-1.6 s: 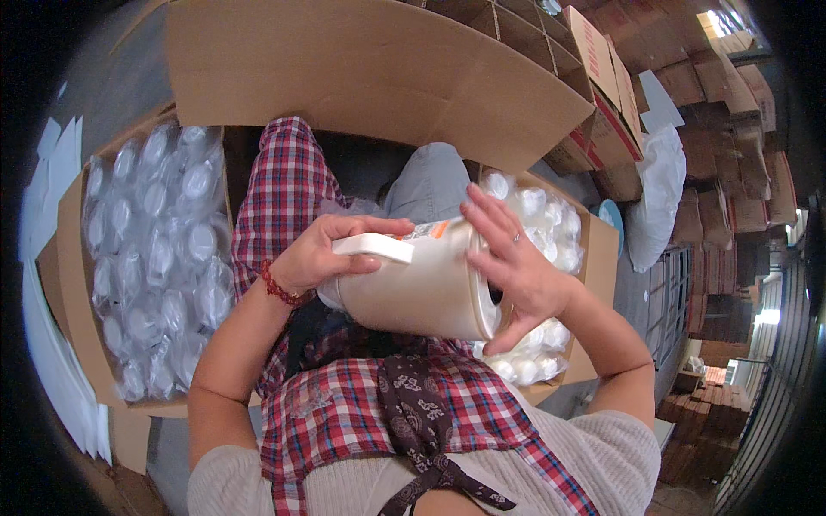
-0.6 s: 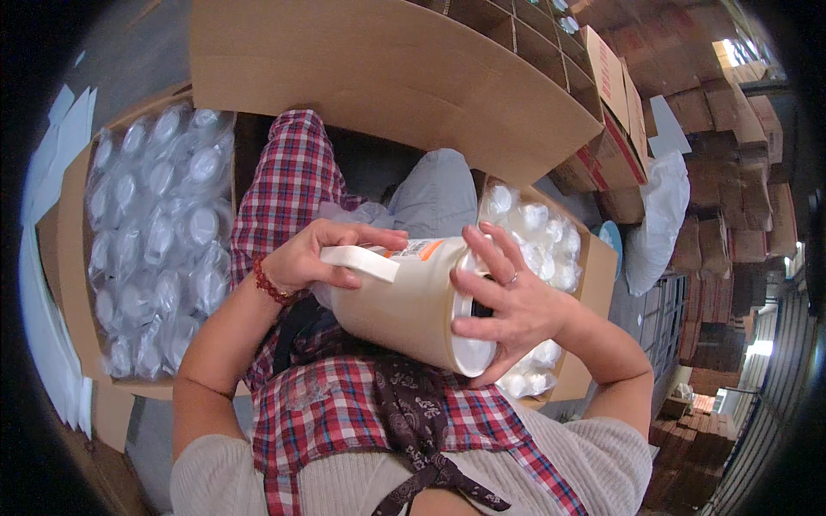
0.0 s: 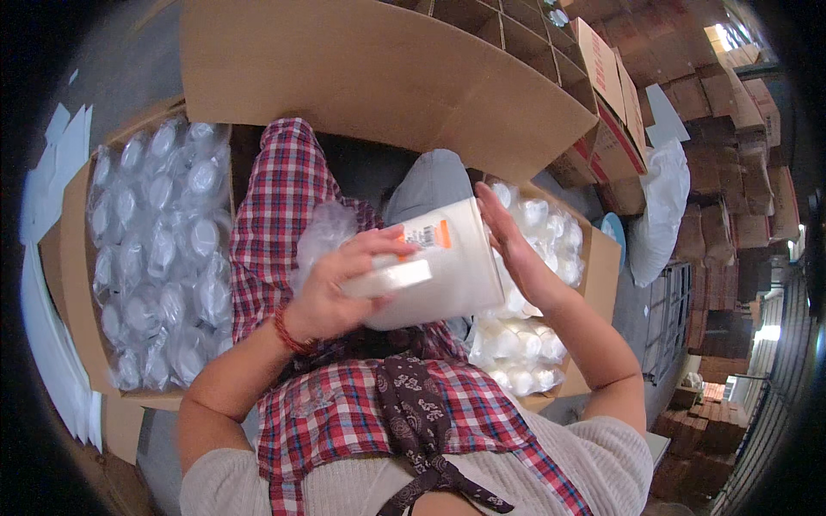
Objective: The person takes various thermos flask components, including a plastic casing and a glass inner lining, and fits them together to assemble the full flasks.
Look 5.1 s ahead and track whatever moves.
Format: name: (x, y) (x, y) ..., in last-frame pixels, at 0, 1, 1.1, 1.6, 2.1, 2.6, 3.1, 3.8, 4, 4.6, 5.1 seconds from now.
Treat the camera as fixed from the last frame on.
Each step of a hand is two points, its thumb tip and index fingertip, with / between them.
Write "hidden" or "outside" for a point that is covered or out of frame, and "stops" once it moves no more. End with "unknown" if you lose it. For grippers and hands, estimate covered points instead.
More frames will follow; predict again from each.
white thermos flask with handle: (426, 268) (407, 288) (400, 297) (409, 300) (405, 286) (409, 293) (427, 259) (401, 291) (406, 311) (421, 276) (404, 229)
left hand: (389, 302)/(398, 281) (371, 299)/(367, 289) (359, 285)/(354, 278) (369, 281)/(365, 281) (342, 251)/(360, 236) (357, 294)/(345, 291) (442, 336)/(453, 320) (335, 276)/(344, 265) (342, 278)/(360, 268) (370, 344)/(397, 325) (429, 307)/(443, 276)
right hand: (489, 259)/(471, 194) (473, 339)/(465, 224) (475, 376)/(445, 279) (482, 359)/(466, 255) (480, 315)/(483, 277) (469, 311)/(480, 285) (467, 217)/(476, 250) (492, 320)/(472, 315) (487, 334)/(472, 325) (491, 273)/(496, 264) (444, 165)/(461, 176)

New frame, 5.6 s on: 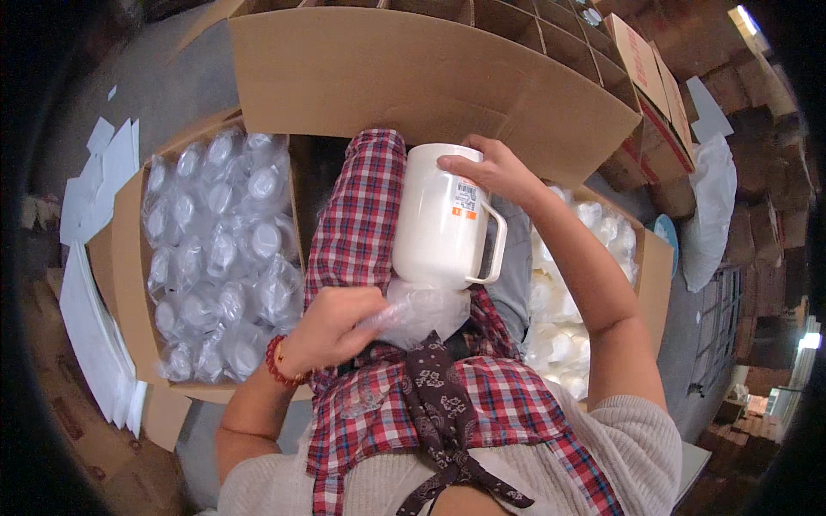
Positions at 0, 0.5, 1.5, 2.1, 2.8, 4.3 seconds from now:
white thermos flask with handle: (443, 219) (450, 242) (450, 232) (450, 232) (450, 237) (607, 311)
clear plastic bag: (419, 313) (393, 141) (418, 8) (486, 119) (476, 204) (612, 311)
left hand: (380, 332)/(379, 316) (300, 121)/(320, 108) (412, 86)/(416, 68) (372, 203)/(378, 181) (386, 329)/(382, 316) (507, 280)/(519, 270)
right hand: (442, 162)/(456, 160) (461, 158)/(452, 144) (469, 101)/(482, 91) (508, 238)/(511, 230) (495, 361)/(486, 350) (587, 317)/(581, 317)

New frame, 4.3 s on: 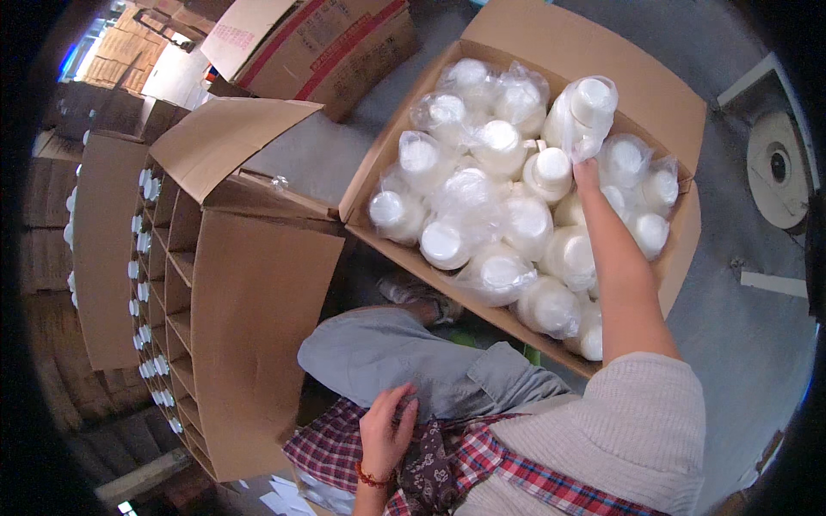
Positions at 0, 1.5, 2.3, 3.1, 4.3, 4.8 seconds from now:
white thermos casing with handle: hidden (578, 155) (335, 464) (347, 482) (332, 481) (320, 466)
white base cap with black plug: hidden (494, 156) (275, 451) (277, 463) (267, 463) (206, 453)
left hand: (416, 404)/(411, 388) (444, 232)/(414, 195) (276, 471)/(280, 462) (249, 500)/(232, 453) (261, 489)/(250, 444) (216, 467)/(214, 451)
right hand: (577, 150)/(575, 155) (603, 106)/(597, 109) (294, 465)/(274, 446) (272, 455)/(264, 436) (256, 444)/(247, 420) (224, 438)/(194, 452)

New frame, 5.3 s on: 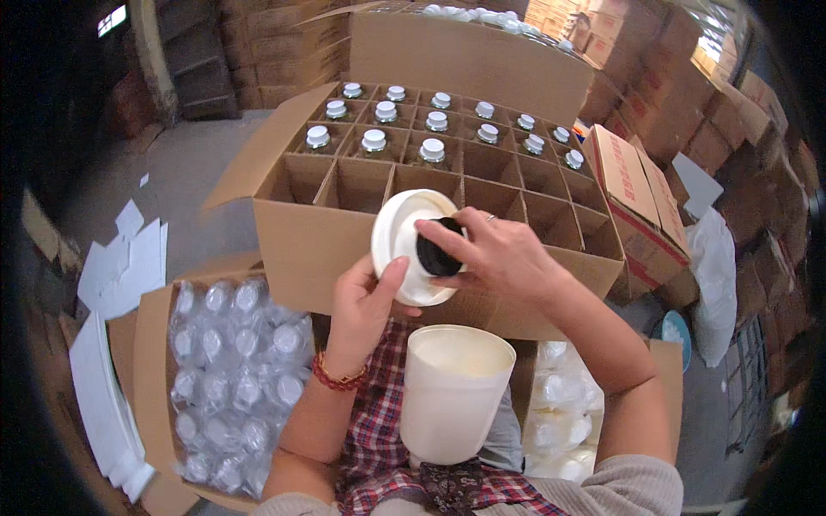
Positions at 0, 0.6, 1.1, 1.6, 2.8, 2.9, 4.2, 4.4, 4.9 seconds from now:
white base cap with black plug: (419, 248) (434, 253) (418, 252) (416, 239) (472, 199) (466, 202) (470, 255) (461, 232) (381, 227)
left hand: (401, 261)/(412, 257) (421, 264)/(429, 258) (409, 271)/(418, 259) (411, 272)/(416, 254) (471, 265)/(464, 229) (455, 257)/(447, 223) (450, 293)/(457, 269) (466, 297)/(456, 247) (363, 259)/(355, 227)
right hand: (443, 286)/(428, 225) (454, 282)/(449, 205) (438, 275)/(429, 217) (434, 274)/(441, 204) (489, 198)/(500, 189) (477, 212)/(496, 193) (468, 286)/(495, 212) (468, 247)/(495, 203) (430, 205)/(426, 210)

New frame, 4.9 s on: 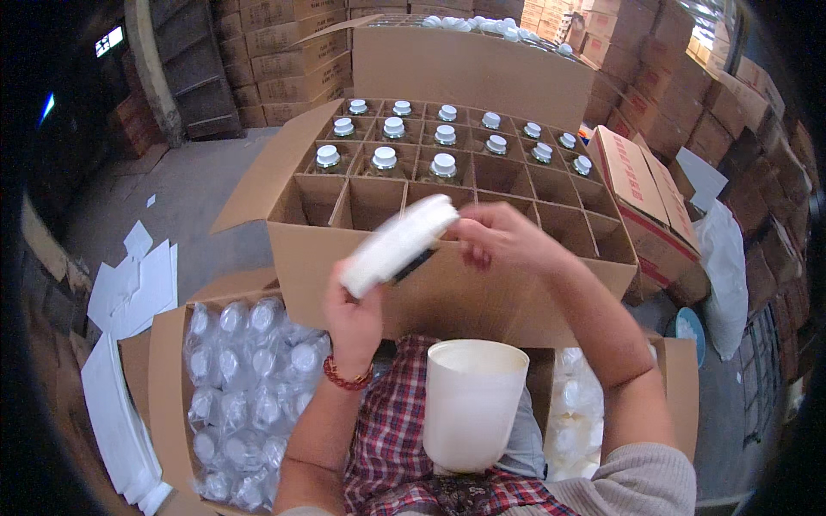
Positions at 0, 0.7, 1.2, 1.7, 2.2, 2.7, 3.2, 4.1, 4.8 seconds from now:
white thermos casing with handle: (471, 404) (471, 404) (471, 404) (471, 404) (481, 421) (479, 424) (479, 424) (478, 405) (487, 442)
white base cap with black plug: (400, 245) (328, 240) (346, 198) (388, 260) (385, 308) (386, 308) (392, 291) (487, 357) (518, 404)
silvered glass inner liner: (443, 170) (445, 169) (468, 146) (492, 297) (490, 384) (474, 395) (476, 411) hidden hidden
left hand: (384, 278)/(374, 247) (355, 257)/(388, 261) (393, 206)/(417, 188) (431, 266)/(456, 253) (429, 319)/(457, 294) (428, 321)/(454, 302) (405, 308)/(425, 299) (433, 332)/(434, 290) (476, 388)/(500, 383)
right hand: (449, 221)/(444, 226) (439, 182)/(442, 142) (472, 174)/(472, 124) (523, 261)/(529, 202) (514, 398)/(477, 365) (482, 406)/(500, 382) (491, 417)/(486, 392) (508, 389)/(458, 329) (527, 453)/(498, 383)

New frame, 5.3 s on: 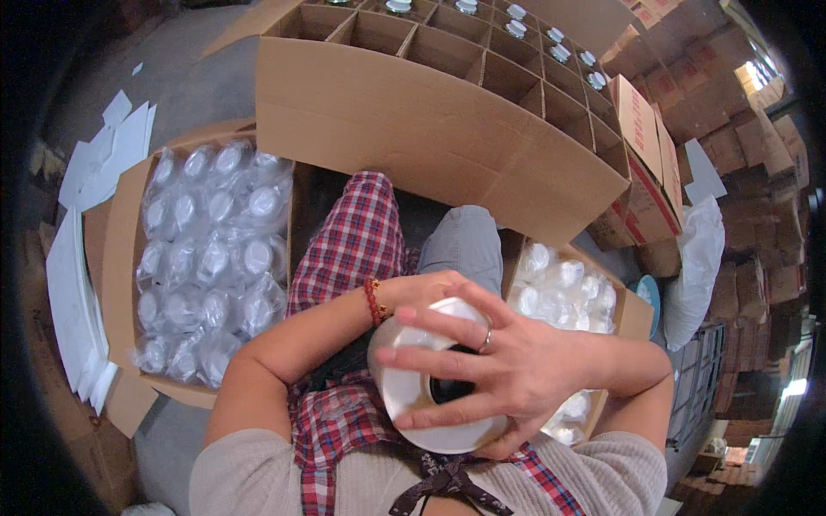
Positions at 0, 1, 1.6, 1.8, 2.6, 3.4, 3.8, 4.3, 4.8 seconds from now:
white thermos casing with handle: (419, 368) (472, 316) (462, 317) (434, 337) (432, 333) (419, 357) (447, 315) (436, 341) (448, 308)
white base cap with black plug: (449, 374) (517, 296) (520, 302) (504, 342) (495, 335) (481, 368) (505, 304) (492, 353) (511, 290)
left hand: (464, 319)/(490, 309) (430, 312)/(421, 308) (443, 335)/(444, 319) (418, 314)/(413, 312) (411, 300)/(396, 299) (417, 302)/(388, 299) (409, 345)/(399, 337) (400, 310)/(396, 307) (424, 380)/(430, 347)
right hand: (480, 450)/(407, 411) (514, 264)/(502, 234) (513, 270)/(504, 239) (498, 404)/(477, 325) (527, 355)/(502, 349) (499, 384)/(505, 356) (504, 323)/(520, 325) (522, 366)/(497, 357) (509, 296)/(507, 288)

